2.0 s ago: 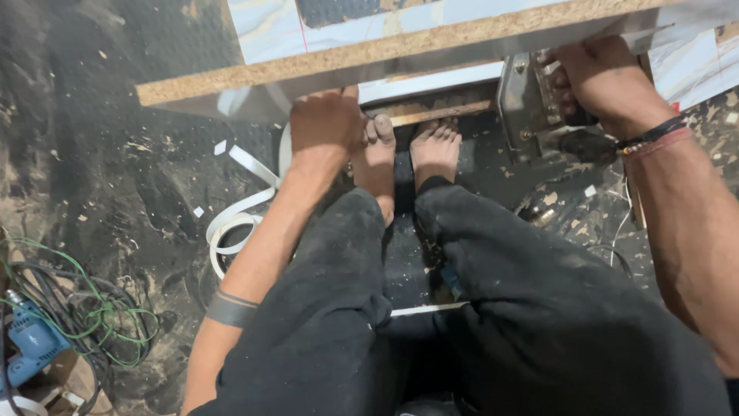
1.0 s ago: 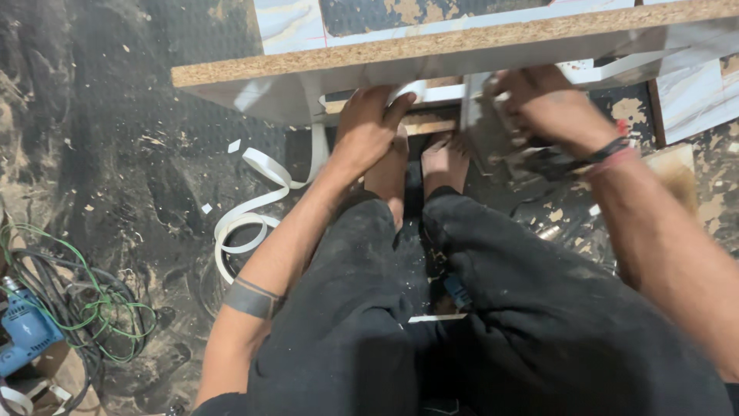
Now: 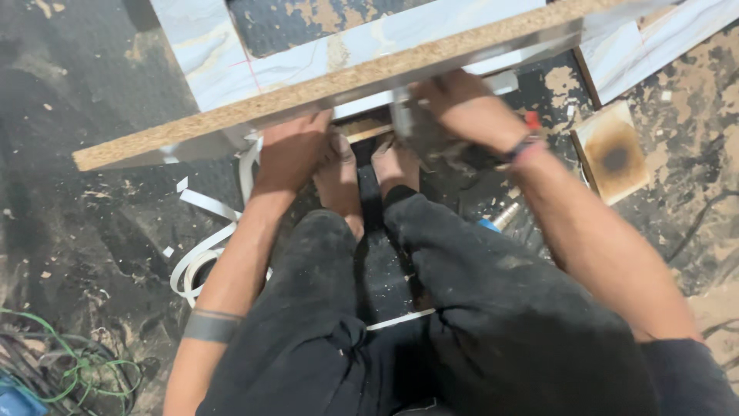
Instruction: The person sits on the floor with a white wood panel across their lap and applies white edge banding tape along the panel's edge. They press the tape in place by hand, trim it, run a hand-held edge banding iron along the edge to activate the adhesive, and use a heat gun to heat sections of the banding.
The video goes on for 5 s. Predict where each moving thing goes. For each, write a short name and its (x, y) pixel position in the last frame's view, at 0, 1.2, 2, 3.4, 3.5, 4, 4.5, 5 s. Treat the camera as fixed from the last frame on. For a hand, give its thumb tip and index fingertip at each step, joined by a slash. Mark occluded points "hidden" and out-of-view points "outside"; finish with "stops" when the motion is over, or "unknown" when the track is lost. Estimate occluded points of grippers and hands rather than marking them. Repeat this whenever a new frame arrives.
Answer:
metal clothes iron with black handle: (430, 129) (552, 158) stops
coil of white edge banding tape: (210, 248) (204, 261) (204, 261) (204, 261) (204, 261) (208, 272) (191, 270) (189, 271)
white edge banding strip: (387, 99) (420, 93) hidden (386, 97) (391, 95) (430, 80) (402, 89) (399, 91)
left hand: (323, 131)/(327, 112) (329, 128)/(336, 98) (322, 127)/(324, 114) (259, 187)/(244, 175) (245, 176)/(241, 172) (268, 160)/(267, 162) (269, 161)/(265, 157) (276, 166)/(267, 162)
right hand: (422, 95)/(420, 85) (447, 136)/(444, 113) (410, 70)/(411, 24) (426, 98)/(432, 66) (430, 96)/(437, 67) (349, 122)/(374, 109) (286, 156)/(280, 138) (289, 158)/(293, 147)

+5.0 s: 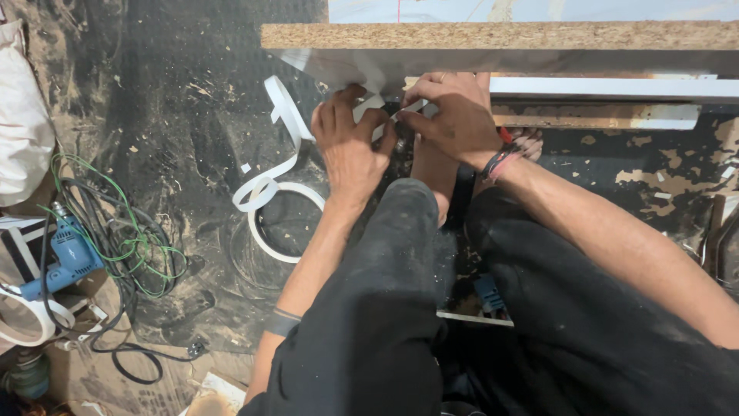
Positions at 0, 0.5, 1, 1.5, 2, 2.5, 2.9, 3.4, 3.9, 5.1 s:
white edge banding strip: (560, 87) (563, 86) (564, 86) (564, 86) (569, 85) (573, 85) (571, 86) (575, 87) (577, 87) (569, 85)
left hand: (390, 123)/(383, 116) (397, 116)/(391, 115) (358, 113)/(358, 105) (396, 118)/(392, 112) (395, 102)/(399, 108) (402, 119)/(401, 108) (411, 107)/(404, 92) (432, 111)/(431, 96) (445, 102)/(441, 92) (392, 108)/(392, 106)
right hand: (403, 119)/(409, 108) (403, 116)/(407, 105) (413, 87)/(415, 84) (441, 95)/(436, 75) (441, 98)/(436, 78) (426, 114)/(417, 87) (431, 97)/(427, 84) (444, 91)/(442, 81) (457, 90)/(450, 73) (425, 99)/(423, 82)

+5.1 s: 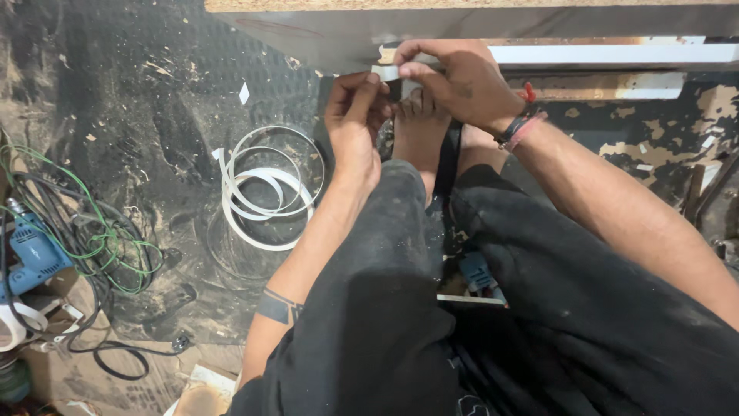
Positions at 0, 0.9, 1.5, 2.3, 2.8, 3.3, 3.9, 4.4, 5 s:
white edge banding strip: (554, 54) (552, 54) (541, 54) (517, 56) (388, 54) stops
left hand: (370, 84)/(369, 82) (408, 82)/(396, 85) (383, 107)/(387, 59) (368, 114)/(365, 56) (381, 116)/(356, 55) (391, 114)/(362, 51) (272, 35)/outside (310, 14)/outside (314, 19)/outside
right hand: (403, 74)/(401, 54) (411, 76)/(401, 52) (396, 66)/(395, 44) (401, 71)/(396, 47) (403, 67)/(393, 36) unknown

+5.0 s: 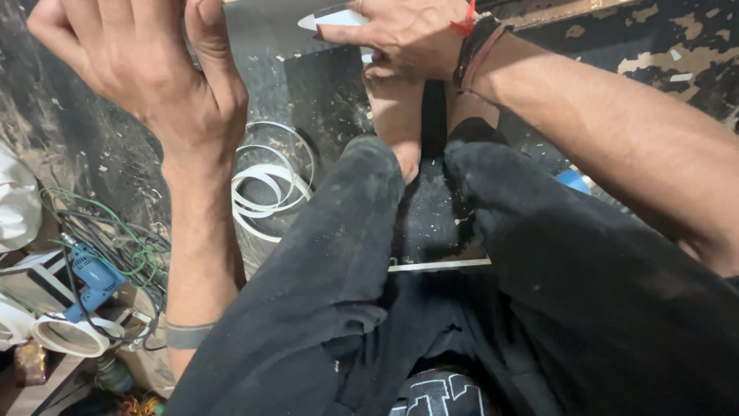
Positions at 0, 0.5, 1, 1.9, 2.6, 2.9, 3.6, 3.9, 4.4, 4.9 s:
white edge banding strip: (337, 18) (338, 20) outside outside outside outside outside outside outside outside
blue heat gun: (570, 183) (570, 183) (570, 183) (570, 183) (570, 183) (570, 183) (570, 183) (570, 183) (642, 253) (737, 304)
black power cord: hidden hidden hidden hidden (693, 196) (693, 196) (657, 239) (706, 220) (737, 249) (737, 249)
left hand: (201, 17)/outside (206, 13)/outside (222, 2)/outside (333, 78)/(315, 24) (335, 81)/(314, 15) (345, 78)/(329, 15) (302, 79)/(285, 19) (301, 78)/(288, 19) (299, 77)/(288, 23) (309, 73)/(303, 21)
right hand: (372, 75)/(321, 28) (369, 65)/(332, 34) (386, 69)/(362, 14) (469, 48)/(483, 26) (488, 73)/(497, 69) (605, 297)/(615, 295) (591, 284)/(591, 279) outside (516, 264)/(528, 245) (558, 296)/(583, 269)

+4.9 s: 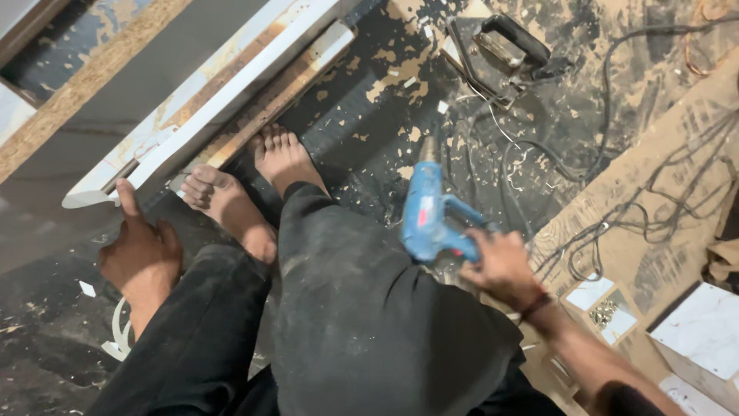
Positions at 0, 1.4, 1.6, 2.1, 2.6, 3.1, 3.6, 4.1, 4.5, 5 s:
white edge banding strip: (219, 98) (239, 84) (225, 94) (137, 176) stops
blue heat gun: (427, 210) (339, 66) (328, 77) (289, 73) (254, 89) (247, 95) (237, 106) (225, 115) (264, 97) (243, 111)
left hand: (155, 225)/(126, 193) (188, 161)/(175, 140) (184, 160)/(168, 141) (252, 213)/(250, 193) (245, 215)/(244, 197) stops
right hand: (469, 267)/(471, 235) (463, 94)/(427, 98) (430, 94)/(409, 94) (384, 92)/(370, 87) (340, 102)/(329, 96) (329, 108)/(323, 99) (317, 113)/(302, 105) (297, 122)/(288, 112) (346, 110)/(337, 107) (325, 122)/(309, 113)

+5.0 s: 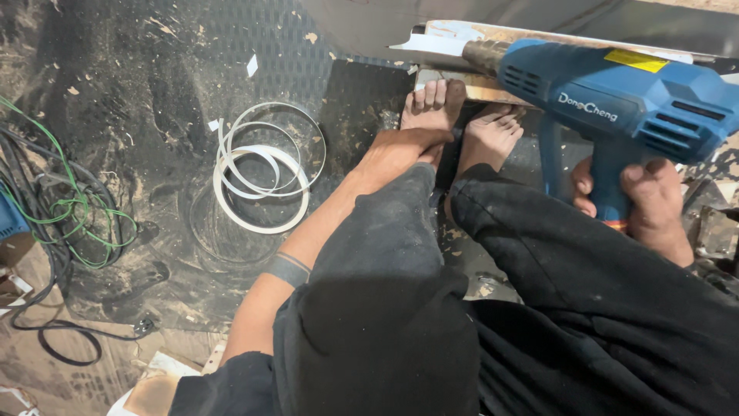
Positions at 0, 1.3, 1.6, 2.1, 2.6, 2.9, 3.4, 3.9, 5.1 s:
blue heat gun: (610, 104) (583, 101) (614, 116) (583, 113) (562, 81) (554, 75) (554, 79) (551, 88) (617, 105)
left hand: (438, 152)/(449, 137) (438, 151)/(451, 136) (438, 153)/(450, 138) (440, 152)/(451, 138) (442, 148)/(463, 94) (443, 150)/(459, 132) (442, 151)/(456, 138) (439, 153)/(460, 141) (440, 149)/(451, 137)
right hand: (625, 170)/(595, 143) (603, 162)/(574, 137) (633, 181)/(613, 172) (609, 188)/(601, 179) (593, 152)/(580, 146) (576, 150)/(562, 125) (576, 145)/(557, 137) (568, 146)/(547, 121) (638, 171)/(620, 188)

